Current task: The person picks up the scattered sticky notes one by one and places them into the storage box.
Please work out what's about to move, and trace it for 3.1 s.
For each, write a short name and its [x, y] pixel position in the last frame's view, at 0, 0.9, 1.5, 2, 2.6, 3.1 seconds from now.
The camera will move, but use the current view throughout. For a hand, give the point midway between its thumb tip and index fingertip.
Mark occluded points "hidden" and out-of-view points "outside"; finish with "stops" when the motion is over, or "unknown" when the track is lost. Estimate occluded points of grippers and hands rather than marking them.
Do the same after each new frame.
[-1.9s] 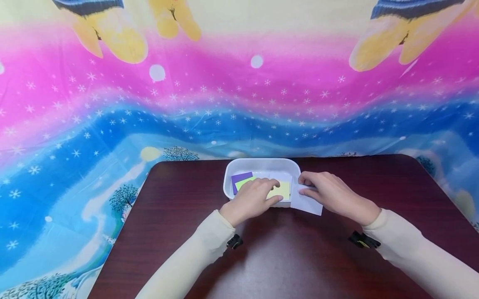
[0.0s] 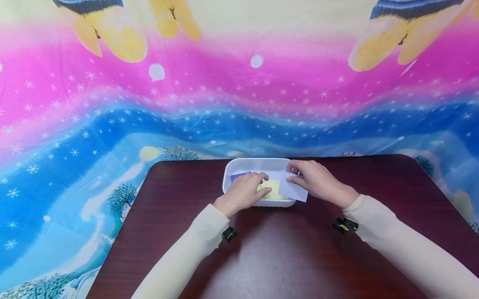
pale lavender sticky note: [293, 186] [286, 185] [281, 184] [279, 186] [277, 189] [277, 189]
pale yellow sticky note: [268, 189] [261, 189] [258, 189] [256, 189] stops
left hand: [272, 185] [268, 183] [267, 182] [266, 184] stops
right hand: [291, 177] [283, 175] [278, 175] [275, 179] [275, 185] [274, 185]

